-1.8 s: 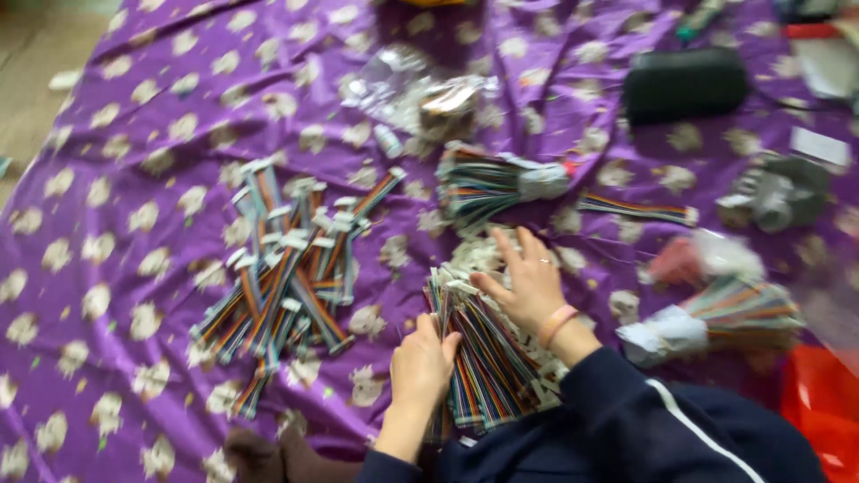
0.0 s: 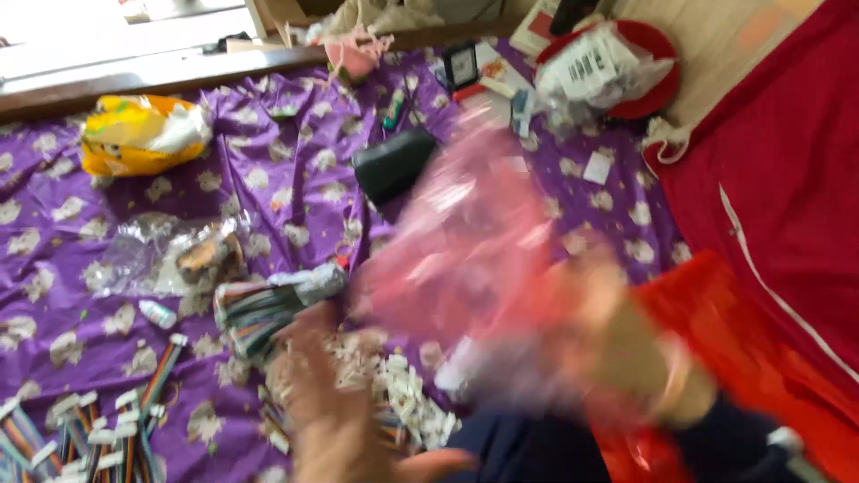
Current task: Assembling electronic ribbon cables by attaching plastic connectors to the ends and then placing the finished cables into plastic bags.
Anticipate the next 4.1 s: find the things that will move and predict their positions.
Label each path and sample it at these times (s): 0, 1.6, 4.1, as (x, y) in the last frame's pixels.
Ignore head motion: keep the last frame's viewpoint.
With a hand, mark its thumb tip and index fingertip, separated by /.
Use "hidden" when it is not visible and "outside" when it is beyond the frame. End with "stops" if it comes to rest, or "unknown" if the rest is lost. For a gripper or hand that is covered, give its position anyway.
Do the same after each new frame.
pink translucent plastic bag: (463, 248) outside hidden
left hand: (340, 356)/(317, 326) outside unknown
right hand: (538, 315)/(531, 304) (574, 460)/(586, 387) outside

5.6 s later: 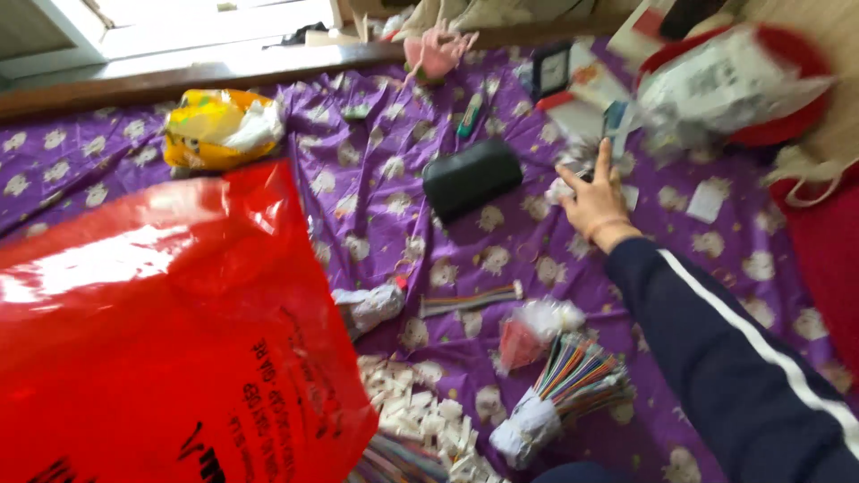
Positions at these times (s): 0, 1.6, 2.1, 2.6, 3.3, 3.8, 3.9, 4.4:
crumpled grey wrapper: (580, 158) (669, 202) stops
loose bunch of ribbon cables: (400, 459) (400, 459) (367, 380) (420, 358) (456, 395) (459, 376) (480, 392) (584, 430)
wrapped rainbow cable bundle: (557, 396) (557, 396) (557, 396) (557, 396) (557, 396) (545, 345) (565, 346) (638, 380)
pile of white plastic connectors: (423, 416) (423, 416) (423, 416) (463, 352) (519, 347) stops
left hand: (442, 482)/(445, 440) (412, 385)/(354, 388) (394, 368)/(326, 417) (448, 358)/(410, 369) (372, 446)/(333, 479) (489, 389)/(461, 392) (517, 403)/(478, 410) (640, 462)/(610, 462)

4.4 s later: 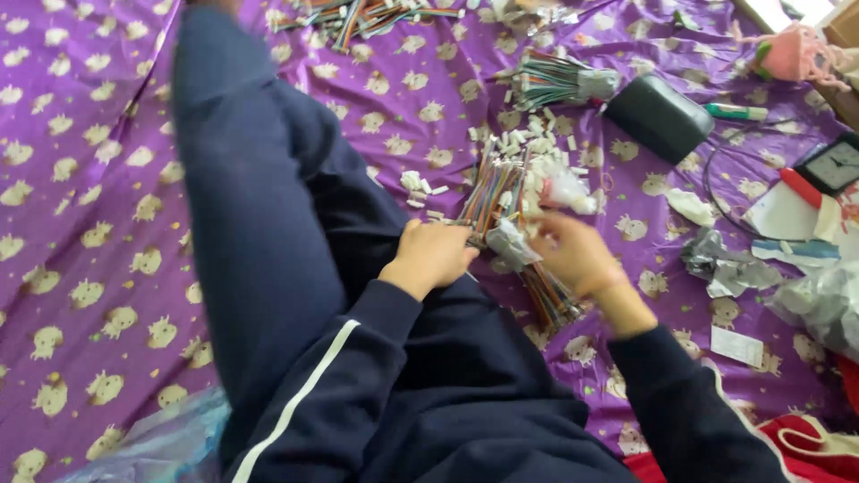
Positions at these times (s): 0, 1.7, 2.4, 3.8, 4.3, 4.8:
loose bunch of ribbon cables: (491, 195) (320, 325) (345, 285) (377, 226) (370, 191) (388, 169)
wrapped greenish cable bundle: (561, 81) (561, 81) (561, 81) (561, 81) (589, 44) (682, 47)
wrapped rainbow cable bundle: (532, 272) (582, 247) stops
small clear bag with red contents: (565, 189) (565, 189) (565, 189) (618, 186) (670, 241) (670, 241)
left hand: (474, 255)/(463, 247) (327, 274)/(328, 248) (363, 269)/(369, 250) (395, 239)/(390, 216) outside outside
right hand: (528, 242)/(536, 220) (349, 258)/(360, 193) (477, 187)/(480, 177) (600, 176)/(619, 138) (634, 73)/(644, 19) (652, 88)/(686, 61)

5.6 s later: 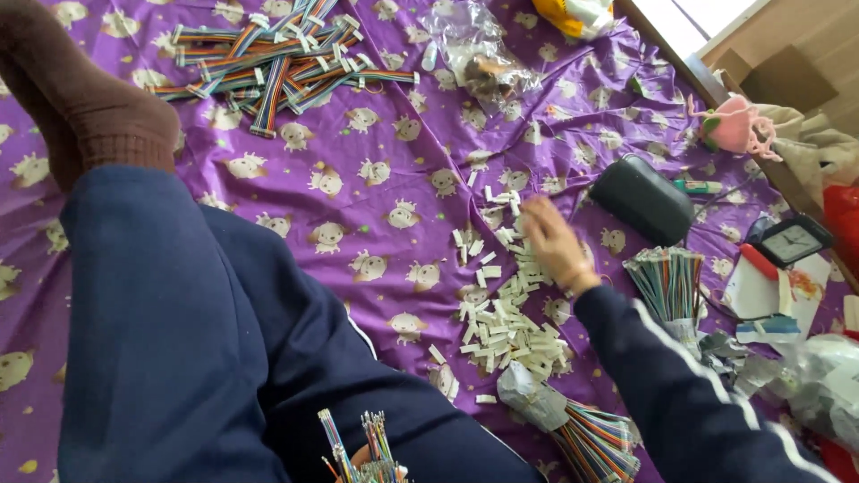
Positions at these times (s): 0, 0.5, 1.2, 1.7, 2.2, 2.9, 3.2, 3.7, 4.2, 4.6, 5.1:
loose bunch of ribbon cables: (369, 459) (376, 465) (387, 474) (381, 481) outside outside outside outside outside outside outside
pile of white plastic connectors: (510, 309) (505, 315) (504, 333) (508, 393) (508, 393) (498, 417) (509, 443) stops
single rainbow ribbon cable: hidden (526, 287) (526, 287) (561, 303) hidden hidden hidden hidden hidden hidden hidden
right hand: (528, 225)/(524, 207) (495, 192)/(495, 167) (527, 298)/(516, 280) (577, 333)/(567, 319) (461, 170)/(460, 149) (460, 373)/(463, 355) (512, 342)/(514, 340) outside outside outside outside

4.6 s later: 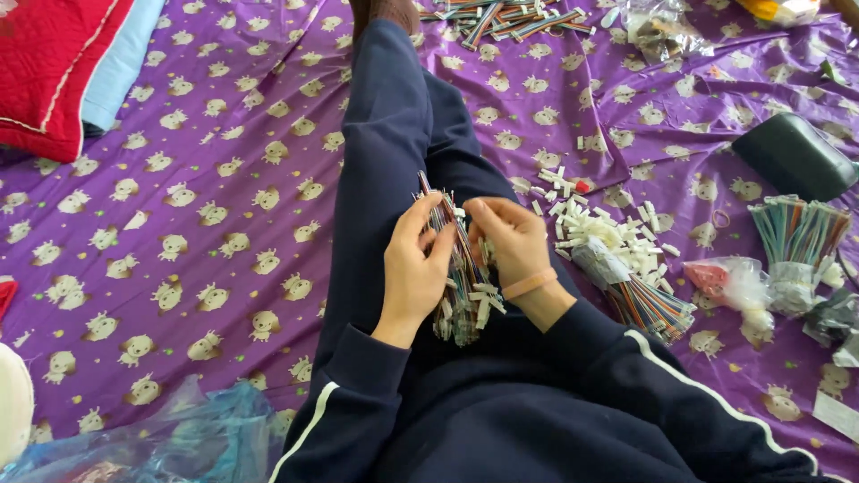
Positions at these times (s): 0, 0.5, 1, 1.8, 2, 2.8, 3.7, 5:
single rainbow ribbon cable: hidden hidden hidden hidden hidden (429, 194) (435, 196) (418, 224)
small white connector: hidden hidden hidden hidden (403, 260) (456, 252) hidden hidden
left hand: (453, 227)/(440, 193) (457, 244)/(446, 252) (458, 245)/(455, 249) (445, 257)/(433, 247) (398, 230)/(393, 230) (466, 252)/(464, 264) (475, 249)/(481, 243) (381, 164)/(401, 163)
right hand: (481, 200)/(471, 209) (493, 211)/(480, 217) (505, 250)/(496, 255) (475, 232)/(466, 248) (469, 241)/(466, 255) (477, 256)/(479, 265) (462, 268)/(472, 292) (453, 284)/(442, 295)

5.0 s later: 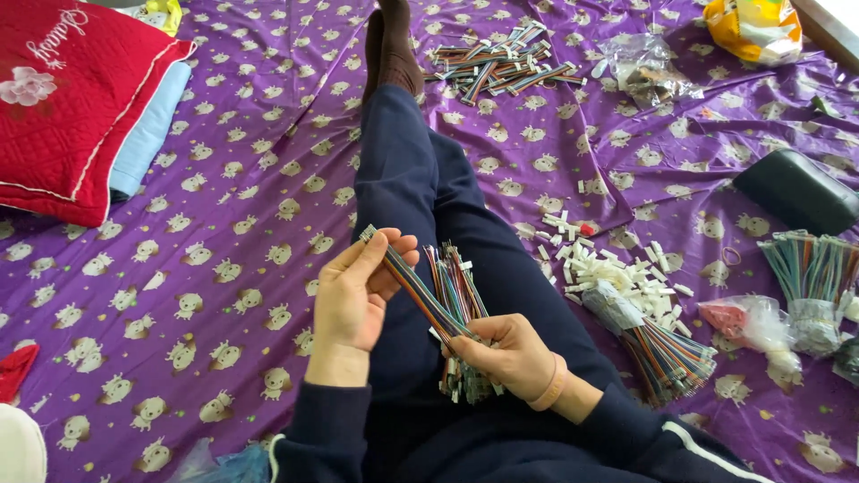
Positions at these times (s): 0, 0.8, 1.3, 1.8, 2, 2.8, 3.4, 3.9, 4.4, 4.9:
single rainbow ribbon cable: (419, 293) (432, 393) (431, 387) (429, 386) (430, 387) (427, 387) (424, 389) (424, 393) (425, 389) (429, 386)
left hand: (383, 242)/(400, 239) (474, 331)/(484, 338) (472, 320)/(473, 328) (469, 325)/(471, 331) (468, 326)/(470, 330) (468, 325)/(470, 330) (468, 327)/(471, 329) (471, 331)/(473, 333) (470, 328)/(471, 332) (465, 320)/(473, 330)
right hand: (455, 347)/(446, 359) (472, 310)/(468, 324) (471, 305)/(468, 311) (467, 307)/(463, 310) (469, 308)/(463, 309) (468, 309)/(460, 308) (469, 310)/(463, 312) (461, 317)/(460, 316) (465, 312)/(462, 315) (466, 304)/(464, 309)

